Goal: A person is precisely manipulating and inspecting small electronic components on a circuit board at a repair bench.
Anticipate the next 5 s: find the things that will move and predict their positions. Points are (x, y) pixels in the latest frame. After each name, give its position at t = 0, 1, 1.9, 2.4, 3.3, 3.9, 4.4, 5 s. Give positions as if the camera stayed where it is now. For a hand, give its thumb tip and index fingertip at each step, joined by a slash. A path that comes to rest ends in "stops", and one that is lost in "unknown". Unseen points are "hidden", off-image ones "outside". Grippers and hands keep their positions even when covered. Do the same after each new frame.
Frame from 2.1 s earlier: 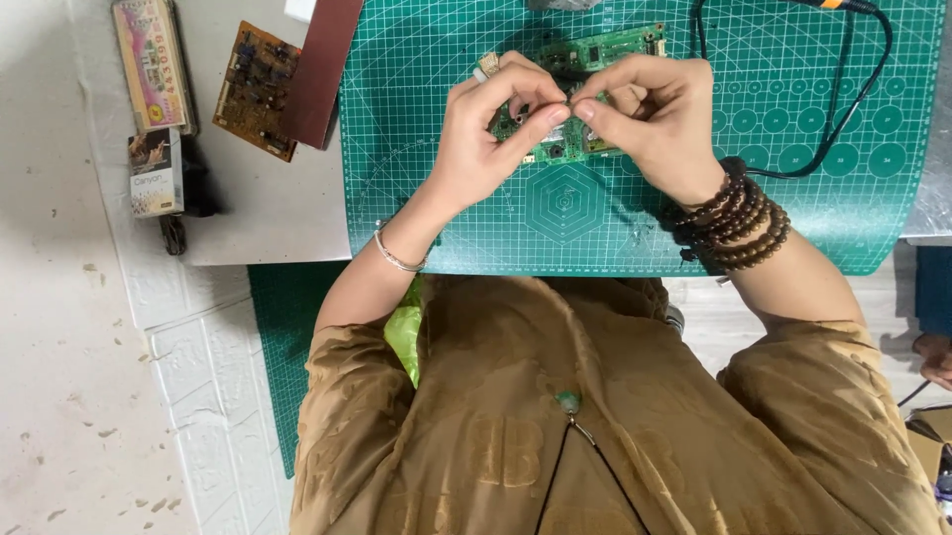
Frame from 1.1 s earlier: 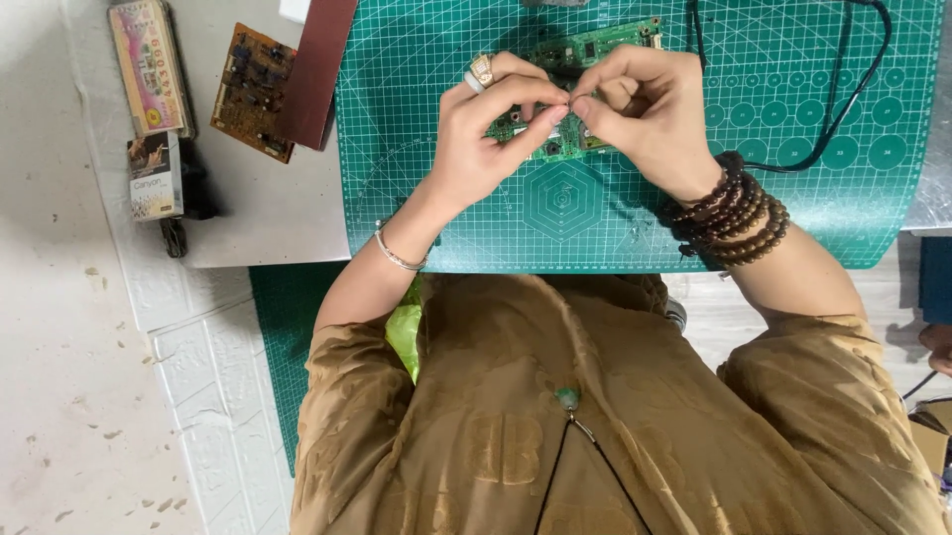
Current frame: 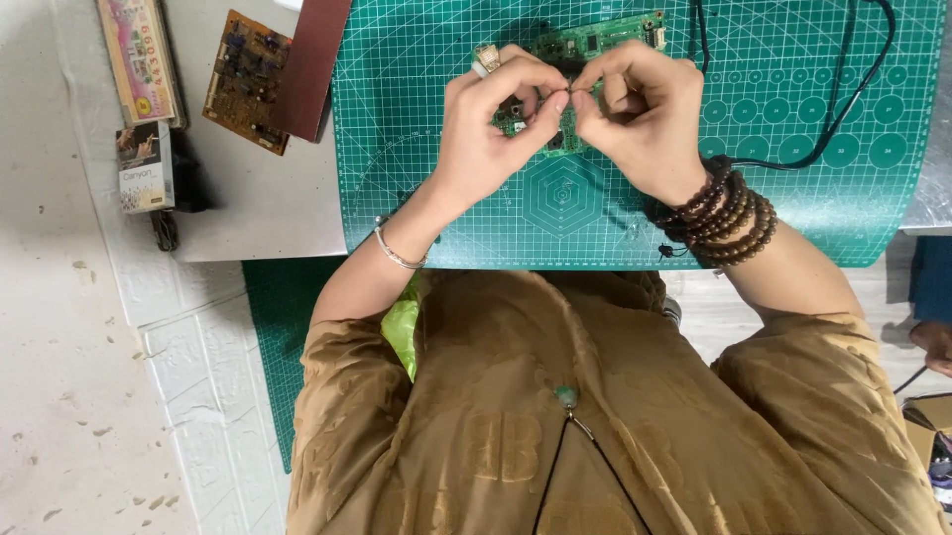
tiny dark electronic component: (570, 91) (573, 93) (571, 87) (572, 89) (568, 98) (567, 101) (567, 107) (570, 110)
right hand: (573, 86)/(582, 94) (575, 96)/(586, 96) (571, 87)/(584, 92) (574, 90)/(585, 92) (572, 104)/(579, 103) (571, 112)/(573, 107) (571, 127)/(574, 107) (570, 108)/(574, 112)

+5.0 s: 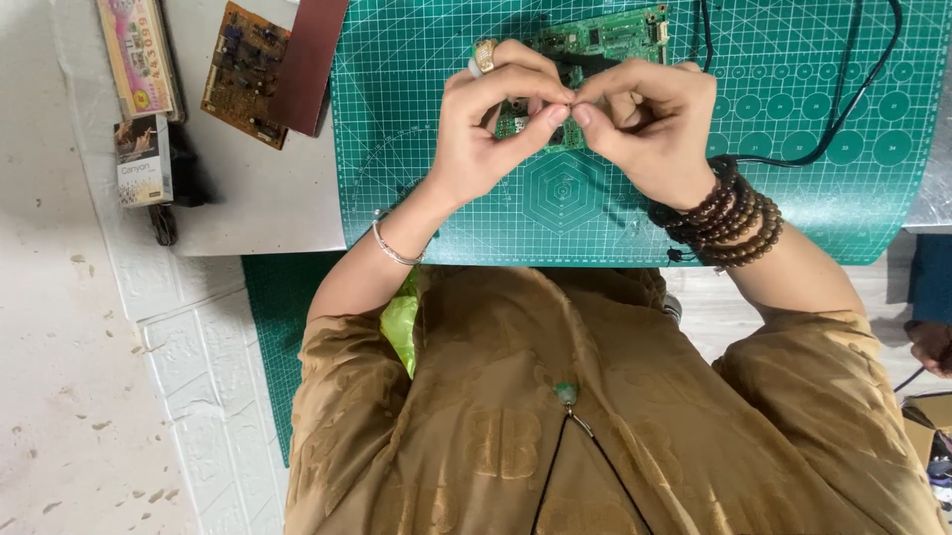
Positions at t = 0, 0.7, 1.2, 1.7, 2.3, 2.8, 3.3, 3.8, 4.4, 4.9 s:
tiny dark electronic component: (571, 104) (554, 89) (532, 52) (526, 32) (532, 20) (519, 22) (506, 5) (499, 2) (492, 42) (500, 45)
left hand: (567, 108)/(570, 101) (546, 93)/(544, 92) (523, 56)/(526, 50) (521, 42)/(523, 33) (527, 30)/(527, 23) (514, 30)/(514, 22) (498, 9)/(501, 5) (494, 18)/(497, 3) (483, 45)/(485, 36) (490, 53)/(492, 41)
right hand: (571, 102)/(576, 106) (598, 66)/(597, 80) outside/(629, 9) outside outside outside unknown

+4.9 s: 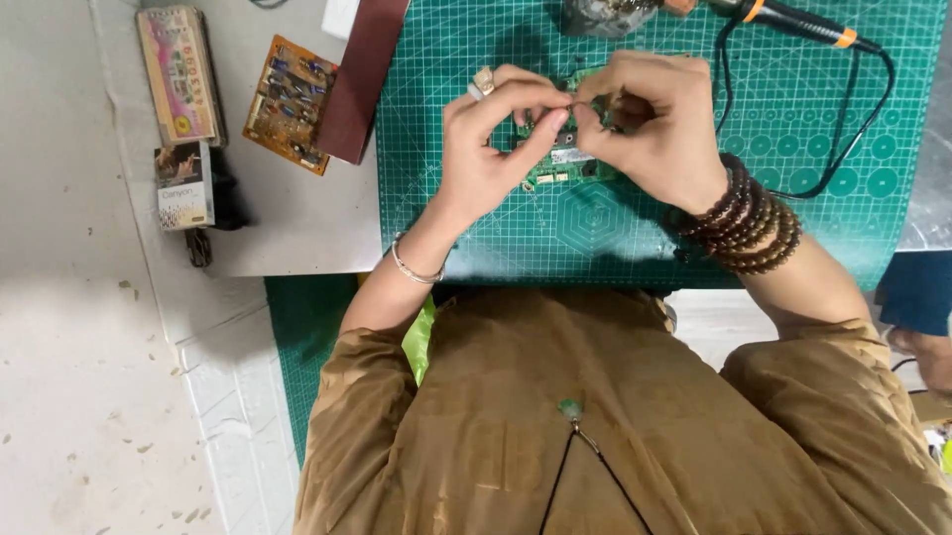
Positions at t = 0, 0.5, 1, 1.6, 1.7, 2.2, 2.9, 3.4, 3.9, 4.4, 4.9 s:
tiny dark electronic component: (571, 107) (589, 117) (580, 82) (596, 4) (603, 2) outside outside outside outside outside outside
left hand: (564, 115)/(568, 106) (579, 120)/(586, 115) (574, 90)/(579, 80) (589, 15)/(592, 11) (596, 10)/(599, 3) outside outside outside outside outside outside
right hand: (572, 103)/(576, 112) (591, 111)/(599, 115) (579, 85)/(593, 93) (609, 16)/(601, 7) (617, 21)/(610, 7) outside outside outside outside outside outside

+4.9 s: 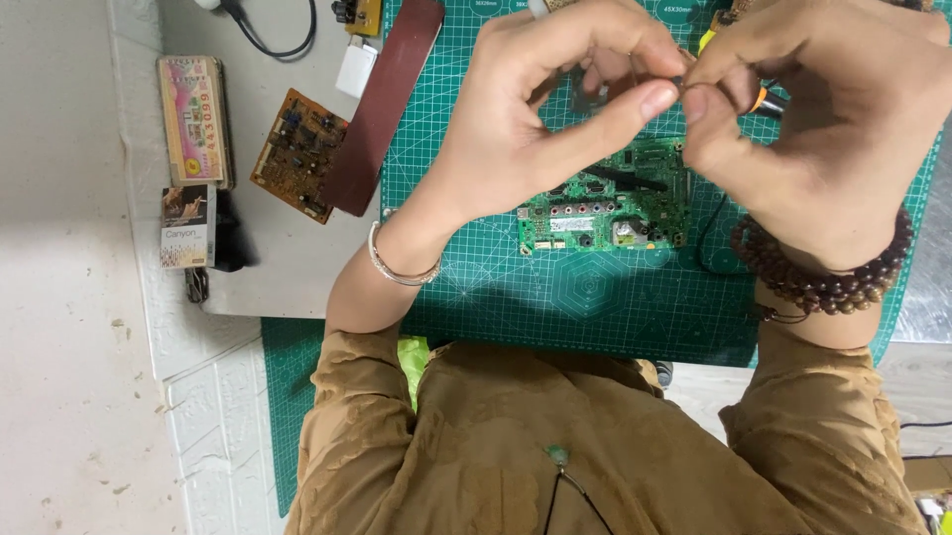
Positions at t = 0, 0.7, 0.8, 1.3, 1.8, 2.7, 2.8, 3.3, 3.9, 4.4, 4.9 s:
tiny dark electronic component: (681, 85) (672, 73) (674, 72) (688, 82) (721, 88) (680, 89) (670, 86) (655, 87) (679, 74) (649, 81) (655, 61)
left hand: (666, 92)/(670, 70) (655, 74)/(665, 60) (659, 73)/(669, 62) (661, 92)/(673, 63) (684, 113)/(693, 86) (649, 90)/(655, 78) (635, 89)/(643, 74) (636, 97)/(632, 72) (655, 82)/(669, 43) (656, 95)/(644, 79) (642, 87)/(662, 49)
right hand: (695, 77)/(700, 96) (679, 75)/(692, 58) (680, 68)/(697, 62) (689, 73)/(721, 71) (717, 63)/(752, 68) (685, 87)/(704, 68) (681, 94)/(697, 64) (683, 98)/(679, 71) (686, 76)/(697, 60) (689, 71)/(701, 57) (740, 56)/(755, 27)

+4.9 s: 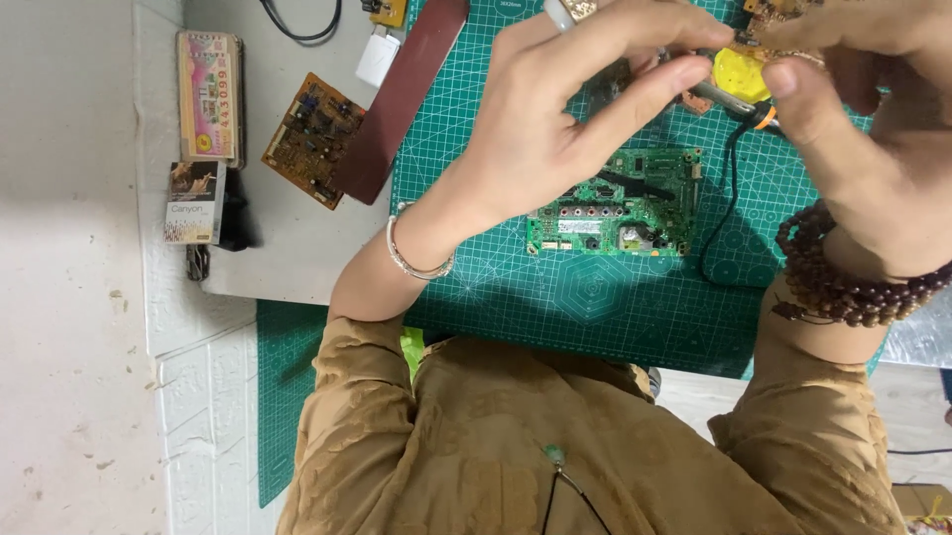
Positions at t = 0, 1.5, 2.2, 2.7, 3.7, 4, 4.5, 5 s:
tiny dark electronic component: (705, 53) (702, 82) (699, 93) (700, 98) (710, 103) (707, 97) (699, 89) (686, 81)
left hand: (689, 79)/(714, 42) (714, 103)/(704, 73) (712, 112)/(690, 91) (715, 110)/(684, 97) (708, 113)/(720, 90) (701, 104)/(722, 83) (692, 77)/(713, 66) (681, 67)/(698, 59)
right hand: (773, 63)/(789, 36) (785, 92)/(794, 63) (780, 102)/(794, 71) (760, 136)/(784, 61) (735, 113)/(733, 85) (731, 102)/(728, 82) (725, 94)/(719, 75) (711, 93)/(704, 78)

